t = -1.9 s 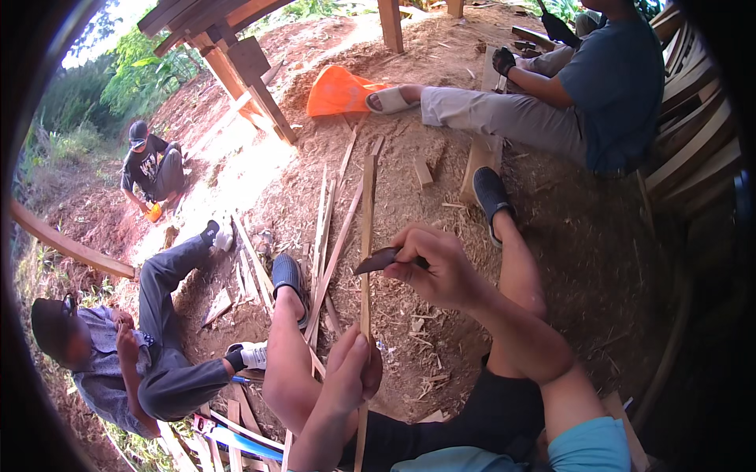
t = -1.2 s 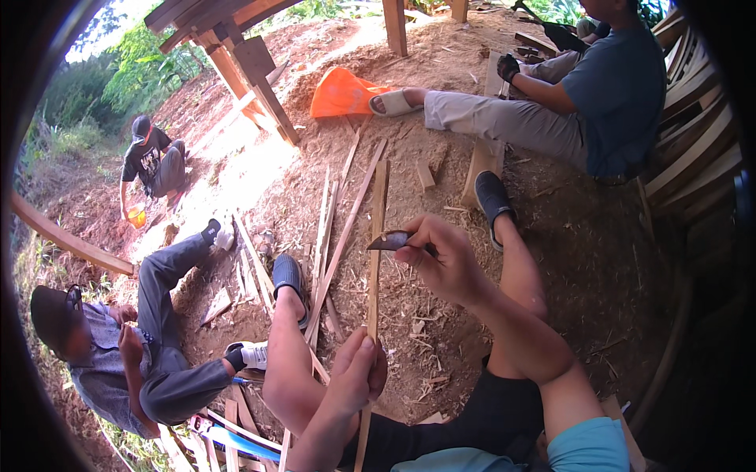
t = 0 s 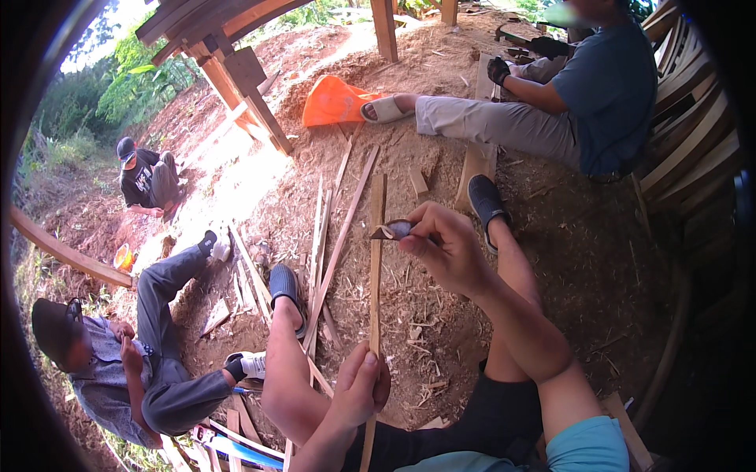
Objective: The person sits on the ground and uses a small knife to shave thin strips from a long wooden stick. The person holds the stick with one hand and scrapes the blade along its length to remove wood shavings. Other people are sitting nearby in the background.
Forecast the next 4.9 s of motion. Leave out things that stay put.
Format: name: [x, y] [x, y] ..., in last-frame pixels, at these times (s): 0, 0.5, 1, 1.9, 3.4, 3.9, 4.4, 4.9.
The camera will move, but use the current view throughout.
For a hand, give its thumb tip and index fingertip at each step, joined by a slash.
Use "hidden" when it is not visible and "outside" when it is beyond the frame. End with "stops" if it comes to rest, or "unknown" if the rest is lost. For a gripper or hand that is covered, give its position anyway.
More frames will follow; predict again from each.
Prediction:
long thin wooden strip: [376, 323] [406, 329] [368, 322] [353, 317] [353, 314] [361, 318] [396, 323] [376, 319]
small carving knife: [398, 230] [444, 170] [398, 238] [384, 280] [370, 309] [380, 315] [411, 258] [393, 293]
left hand: [371, 352]/[378, 368] [397, 368]/[397, 383] [365, 350]/[372, 361] [351, 334]/[359, 349] [357, 331]/[364, 346] [365, 333]/[370, 347] [392, 354]/[395, 369] [370, 340]/[378, 354]
right hand: [400, 244]/[421, 239] [441, 184]/[454, 190] [396, 252]/[402, 234] [384, 289]/[388, 273] [369, 320]/[375, 299] [376, 327]/[377, 301] [411, 265]/[420, 242] [393, 306]/[397, 280]

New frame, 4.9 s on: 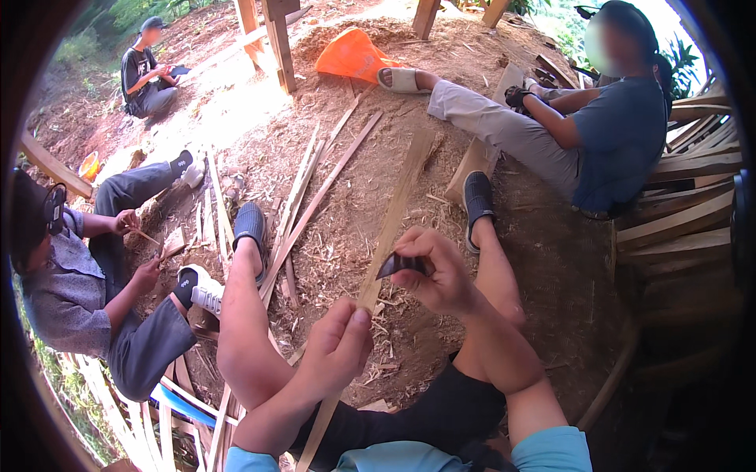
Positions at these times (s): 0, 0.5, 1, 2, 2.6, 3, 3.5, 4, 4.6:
long thin wooden strip: [371, 288] [386, 293] [382, 300] [392, 296] [360, 282] [373, 281] [384, 289] [369, 293] [399, 302]
small carving knife: [399, 263] [423, 240] [435, 218] [446, 199] [415, 227] [408, 244] [428, 218] [442, 210] [479, 182]
left hand: [361, 311]/[365, 328] [373, 326]/[375, 342] [371, 328]/[370, 346] [380, 339]/[380, 357] [350, 305]/[354, 327] [362, 310]/[366, 332] [373, 328]/[374, 349] [357, 326]/[354, 348] [380, 343]/[378, 361]
right hand: [396, 277]/[406, 250] [415, 258]/[428, 232] [431, 236]/[439, 216] [437, 211]/[453, 199] [413, 240]/[423, 218] [397, 258]/[411, 236] [425, 228]/[437, 214] [443, 225]/[448, 212] [478, 192]/[477, 186]

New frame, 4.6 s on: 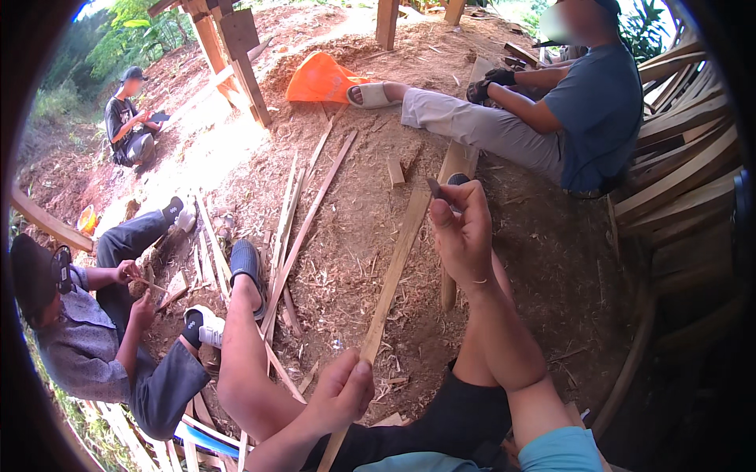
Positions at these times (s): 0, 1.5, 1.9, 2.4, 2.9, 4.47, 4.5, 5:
long thin wooden strip: [379, 321] [382, 323] [384, 326] [360, 311] [371, 318] [313, 296] stops
small carving knife: [439, 192] [420, 231] [409, 238] [397, 245] [423, 223] [337, 292] [338, 290] [374, 250]
left hand: [365, 363]/[366, 379] [371, 366]/[372, 382] [373, 368]/[373, 381] [350, 346]/[351, 363] [363, 356]/[363, 371] [313, 309]/[323, 322] [312, 309]/[323, 322] [312, 312]/[321, 328]
right hand: [437, 203]/[440, 196] [419, 244]/[425, 227] [483, 187]/[482, 185] [392, 261]/[401, 241] [416, 235]/[427, 222] [341, 299]/[340, 285] [341, 299]/[340, 284] [377, 263]/[377, 248]

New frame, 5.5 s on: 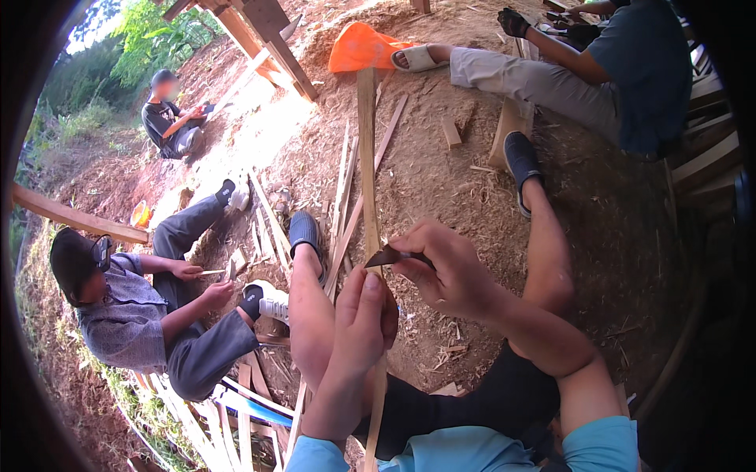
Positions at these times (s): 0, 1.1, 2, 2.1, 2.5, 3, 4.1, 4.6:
long thin wooden strip: [373, 250] [393, 261] [375, 263] [376, 263] [369, 251] [403, 265] [369, 240] [363, 237]
small carving knife: [392, 255] [419, 206] [403, 250] [400, 251] [387, 257] [429, 180] [384, 250] [382, 250]
left hand: [371, 275]/[384, 288] [389, 271]/[399, 289] [365, 259]/[382, 269] [365, 258]/[382, 265] [369, 261]/[379, 267] [398, 273]/[405, 291] [369, 259]/[383, 270] [367, 257]/[381, 265]
right hand: [398, 263]/[397, 246] [420, 222]/[425, 206] [410, 261]/[400, 241] [410, 260]/[399, 241] [409, 264]/[394, 251] [432, 196]/[430, 183] [399, 256]/[390, 243] [394, 252]/[386, 239]

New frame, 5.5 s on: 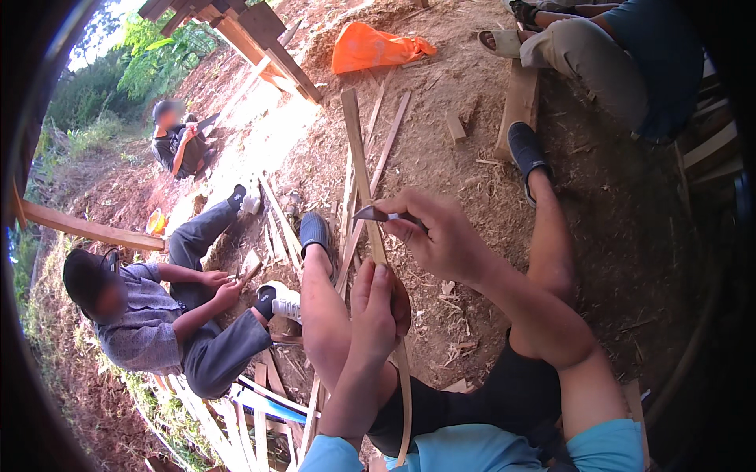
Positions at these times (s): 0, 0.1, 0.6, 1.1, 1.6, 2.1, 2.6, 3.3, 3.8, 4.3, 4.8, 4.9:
long thin wooden strip: [379, 257] [378, 258] [344, 247] [382, 257] [376, 237] [378, 247] [354, 254] [350, 253] [350, 248] [347, 243] [356, 253] [358, 254]
small carving knife: [382, 214] [382, 221] [368, 254] [387, 191] [393, 254] [390, 255] [365, 267] [372, 259] [371, 252] [366, 253] [371, 244] [372, 244]
left hand: [382, 266]/[392, 278] [378, 267]/[389, 279] [352, 264]/[365, 263] [383, 268]/[394, 280] [381, 253]/[390, 259] [388, 270]/[398, 277] [356, 270]/[368, 275] [352, 266]/[371, 267] [357, 265]/[368, 276] [347, 254]/[362, 269] [359, 264]/[375, 262] [361, 264]/[376, 263]
right hand: [390, 223]/[384, 210] [388, 231]/[383, 216] [383, 260]/[372, 246] [396, 207]/[391, 191] [399, 261]/[396, 247] [393, 262]/[397, 251] [381, 272]/[368, 258] [386, 264]/[374, 252] [385, 258]/[375, 242] [379, 259]/[369, 245] [382, 251]/[375, 238] [383, 251]/[377, 237]

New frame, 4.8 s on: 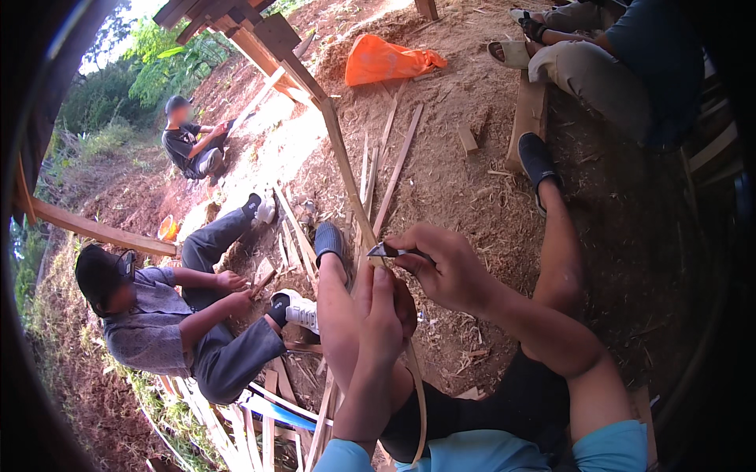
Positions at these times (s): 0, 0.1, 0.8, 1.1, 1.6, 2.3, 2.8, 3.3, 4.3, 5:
long thin wooden strip: [376, 260] [378, 260] [408, 258] [424, 269] [404, 284] [385, 274] [394, 287] [395, 288] [400, 288] [408, 289]
small carving knife: [391, 250] [391, 250] [413, 211] [440, 188] [420, 214] [399, 278] [402, 271] [405, 257] [412, 238] [432, 199]
left hand: [378, 270]/[393, 268] [380, 270]/[394, 269] [406, 268]/[413, 281] [421, 280]/[426, 297] [398, 298]/[403, 315] [385, 302]/[392, 318] [390, 296]/[398, 311] [392, 296]/[397, 314] [398, 300]/[403, 319] [404, 303]/[407, 321]
right hand: [401, 257]/[395, 244] [402, 257]/[396, 244] [419, 221]/[417, 207] [442, 206]/[446, 195] [419, 245]/[424, 234] [410, 276]/[414, 265] [408, 279]/[414, 265] [408, 262]/[414, 249] [412, 247]/[423, 235] [426, 225]/[435, 216]

